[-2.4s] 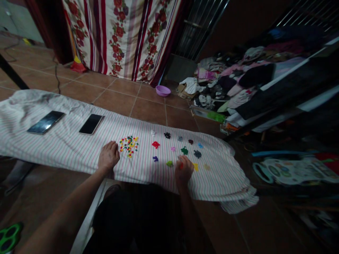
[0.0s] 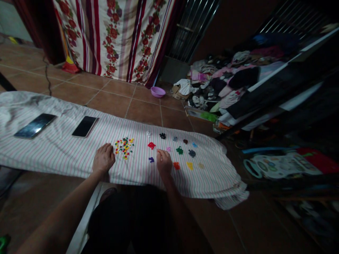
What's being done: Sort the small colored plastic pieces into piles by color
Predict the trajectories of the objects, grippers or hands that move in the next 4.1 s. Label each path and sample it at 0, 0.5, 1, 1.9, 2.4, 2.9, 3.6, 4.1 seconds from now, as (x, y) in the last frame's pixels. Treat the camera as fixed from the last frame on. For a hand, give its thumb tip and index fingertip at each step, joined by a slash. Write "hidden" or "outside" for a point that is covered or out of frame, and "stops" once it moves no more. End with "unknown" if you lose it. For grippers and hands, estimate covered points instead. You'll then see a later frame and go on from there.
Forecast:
small orange plastic piece: (158, 150) (177, 157) (175, 161) hidden hidden hidden hidden hidden
small red plastic piece: hidden hidden hidden hidden hidden (128, 152) (143, 146) (149, 144)
right hand: (160, 154)/(156, 151) (179, 160)/(176, 158) (178, 162)/(174, 162) (153, 149)/(150, 148) (130, 152)/(127, 151) (128, 153)/(126, 153) (142, 147)/(140, 147) (152, 144)/(148, 144)

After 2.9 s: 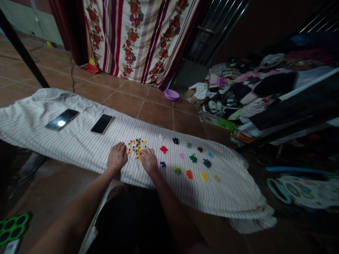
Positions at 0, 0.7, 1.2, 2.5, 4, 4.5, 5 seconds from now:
small red plastic piece: (140, 153) (155, 149) (161, 148) (163, 148) hidden hidden hidden
small green plastic piece: hidden hidden hidden hidden (146, 150) (179, 149) (194, 155)
right hand: (140, 155)/(138, 154) (154, 150)/(152, 150) (164, 148)/(160, 148) (164, 149)/(163, 147) (147, 153)/(143, 152) (181, 152)/(177, 149) (197, 157)/(192, 154)

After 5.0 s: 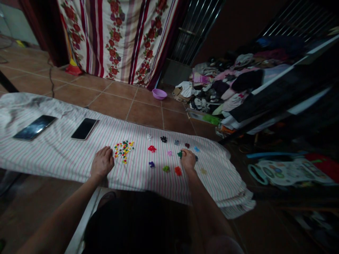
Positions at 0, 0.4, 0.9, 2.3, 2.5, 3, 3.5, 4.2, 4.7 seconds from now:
left hand: (111, 156)/(113, 151) (111, 156)/(113, 151) (111, 156)/(112, 151) (111, 156)/(114, 150) (111, 156)/(114, 150) (112, 156)/(114, 150) (111, 155)/(114, 150) (113, 150)/(115, 148) (120, 150)/(122, 151)
right hand: (184, 153)/(180, 151) (185, 154)/(181, 151) (185, 156)/(180, 152) (124, 147)/(126, 141) (123, 148)/(125, 141) (126, 150)/(124, 146) (127, 152)/(124, 149) (126, 150)/(122, 145) (131, 149)/(126, 145)

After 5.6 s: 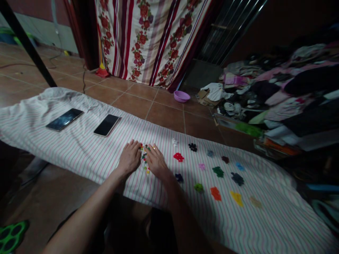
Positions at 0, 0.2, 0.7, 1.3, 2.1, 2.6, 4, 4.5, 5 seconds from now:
small white plastic piece: hidden hidden hidden hidden hidden hidden (154, 157) (167, 157) (176, 155)
left hand: (139, 151)/(141, 145) (141, 154)/(143, 147) (140, 162)/(140, 149) (138, 159)/(142, 148) (140, 161)/(140, 149) (138, 160)/(139, 149) (137, 161)/(138, 150) (139, 161)/(137, 147) (145, 160)/(140, 146)
right hand: (146, 156)/(143, 148) (145, 163)/(144, 152) (149, 168)/(146, 164) (147, 153)/(145, 152) (146, 154)/(143, 152) (145, 155)/(143, 154) (155, 160)/(154, 158) (168, 159)/(167, 156) (177, 156)/(175, 153)

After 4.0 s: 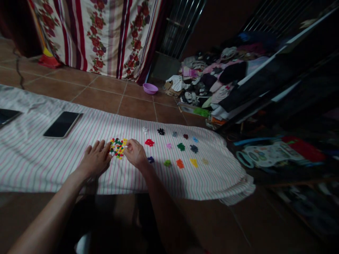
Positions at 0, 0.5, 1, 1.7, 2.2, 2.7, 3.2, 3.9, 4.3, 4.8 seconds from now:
small white plastic piece: (126, 147) (139, 144) (146, 140) (148, 126) (147, 128) hidden hidden hidden hidden hidden
small white plastic piece: hidden hidden hidden hidden hidden hidden hidden (115, 150) (115, 149) (126, 139)
left hand: (109, 154)/(110, 144) (112, 155)/(107, 141) (117, 152)/(110, 139) (120, 157)/(113, 140) (116, 159)/(112, 140) (113, 158)/(110, 140) (110, 156)/(110, 141) stops
right hand: (127, 150)/(126, 148) (140, 145)/(138, 143) (147, 141)/(146, 139) (149, 126)/(146, 126) (149, 127)/(146, 128) (148, 126)/(145, 126) (119, 148)/(116, 148) (116, 152)/(114, 152) (118, 150)/(114, 149) (128, 141)/(125, 141)

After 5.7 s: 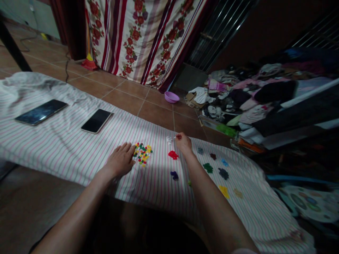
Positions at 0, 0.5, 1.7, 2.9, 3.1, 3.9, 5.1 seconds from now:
small white plastic piece: hidden hidden hidden (139, 155) (146, 153) (174, 141) (172, 141)
right hand: (177, 139)/(175, 137) (175, 139)/(172, 138) (144, 152)/(143, 153) (140, 156)/(138, 157) (147, 155)/(145, 154) (176, 143)/(174, 142) (174, 142)/(172, 142)

